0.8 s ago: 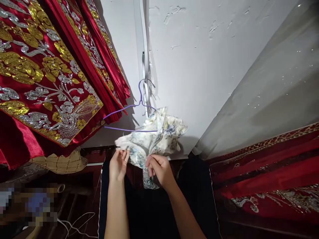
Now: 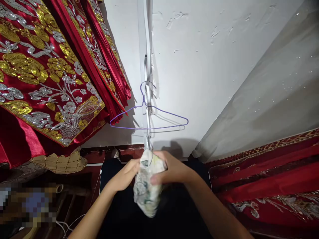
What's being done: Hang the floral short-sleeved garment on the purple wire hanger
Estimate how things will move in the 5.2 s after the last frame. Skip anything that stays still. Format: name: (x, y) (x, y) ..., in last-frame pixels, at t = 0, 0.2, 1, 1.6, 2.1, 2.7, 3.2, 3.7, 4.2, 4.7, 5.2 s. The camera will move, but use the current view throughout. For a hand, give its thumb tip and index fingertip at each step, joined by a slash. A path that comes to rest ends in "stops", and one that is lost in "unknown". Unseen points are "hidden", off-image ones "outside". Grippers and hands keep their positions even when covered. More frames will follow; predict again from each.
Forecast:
floral short-sleeved garment: (149, 183) (150, 160) (146, 160) (151, 152) (165, 150) (164, 136) (127, 189) (150, 143) (148, 146) (143, 145) (147, 142)
purple wire hanger: (148, 116) (148, 116) (154, 121) (152, 117) (146, 110) (138, 105) (114, 151) (167, 112) (150, 118) stops
left hand: (140, 161)/(146, 162) (132, 169)/(128, 174) (117, 160)/(119, 158) (121, 125)/(129, 119) (115, 121)/(119, 120) (126, 115)/(123, 120) (117, 120)/(139, 129) unknown
right hand: (154, 172)/(147, 165) (162, 135)/(157, 131) (169, 139)/(169, 139) (186, 137)/(183, 120) unknown

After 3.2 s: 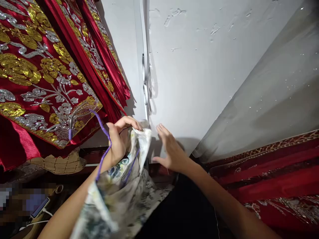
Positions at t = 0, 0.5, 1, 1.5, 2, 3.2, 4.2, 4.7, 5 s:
floral short-sleeved garment: (122, 193) (149, 144) (146, 147) (141, 146) (146, 142) (146, 142) (147, 144) (149, 142) (144, 136)
purple wire hanger: (111, 153) (166, 112) (148, 118) (148, 117) stops
right hand: (154, 155)/(156, 129) (176, 132)/(185, 109) (172, 142)/(174, 125) (148, 156)/(150, 166) (151, 163)/(151, 171) (156, 165)/(155, 167) (157, 120)/(157, 122) (152, 134)/(149, 135) (150, 146)/(147, 146)

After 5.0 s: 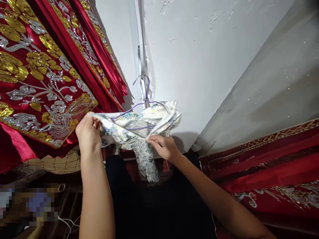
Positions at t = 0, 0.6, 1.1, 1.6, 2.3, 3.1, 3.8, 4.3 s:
floral short-sleeved garment: (142, 133) (161, 152) (143, 185) (152, 178) (134, 150) (154, 152) (170, 148) (158, 143)
purple wire hanger: (145, 113) (145, 113) (145, 113) (145, 113) (142, 120) (155, 115) (153, 108) (147, 106)
left hand: (90, 113)/(92, 116) (133, 143)/(135, 144) (144, 157)/(144, 144) (135, 183)/(131, 186) (106, 149)/(109, 144) (125, 123)/(129, 118) (129, 116)/(131, 110) (127, 124)/(127, 116)
right hand: (149, 143)/(146, 143) (178, 162)/(179, 165) (155, 146)/(137, 163) (154, 155)/(156, 152) (156, 128)/(152, 128) (193, 134)/(195, 115) (189, 117)/(201, 127) (174, 111)/(165, 117)

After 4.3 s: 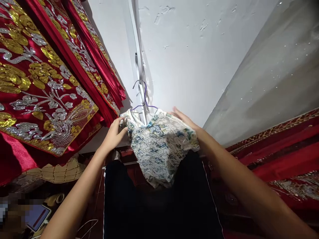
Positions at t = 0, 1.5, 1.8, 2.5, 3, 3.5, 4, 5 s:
floral short-sleeved garment: (159, 145) (164, 150) (168, 145) (164, 208) (126, 196) (147, 140) (149, 145) (143, 144)
purple wire hanger: (145, 109) (145, 103) (152, 101) (150, 175) (121, 173) (132, 109) (143, 121) (142, 119)
left hand: (127, 128)/(126, 119) (148, 108)/(157, 102) (137, 97)/(151, 97) (135, 137)/(161, 145) (103, 127)/(139, 161) (119, 130)/(119, 122) (138, 146)/(124, 142) (142, 159)/(146, 163)
right hand: (172, 112)/(163, 119) (179, 142)/(170, 128) (205, 123)/(194, 117) (194, 162)/(180, 166) (170, 136)/(171, 142) (183, 99)/(180, 102) (192, 120)/(185, 122) (152, 163)/(154, 173)

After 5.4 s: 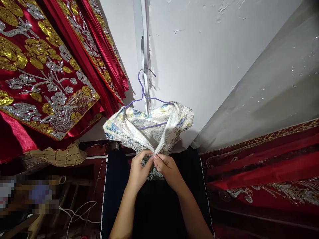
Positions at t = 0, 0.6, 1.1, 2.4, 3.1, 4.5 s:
floral short-sleeved garment: (149, 134) (146, 135) (147, 140) (151, 147) (113, 152) (141, 156)
left hand: (154, 158)/(154, 157) (154, 158)/(153, 161) (149, 114)/(148, 104) (121, 146)/(123, 151) (64, 132)/(79, 145) (119, 155)/(112, 163)
right hand: (154, 156)/(157, 168) (160, 97)/(160, 108) (155, 109)/(153, 121) (164, 146)/(162, 154) (168, 146)/(156, 149) (159, 121)/(156, 117)

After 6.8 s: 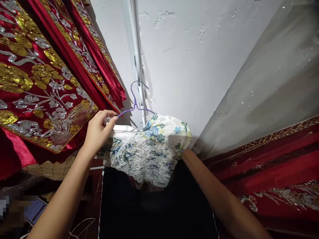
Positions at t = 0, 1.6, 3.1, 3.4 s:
floral short-sleeved garment: (147, 149) (142, 145) (139, 139) (148, 135)
purple wire hanger: (136, 114) (158, 115) (142, 114) (142, 114)
left hand: (117, 118)/(118, 117) (104, 138)/(112, 139) (148, 166)/(145, 159) (151, 165)/(152, 166)

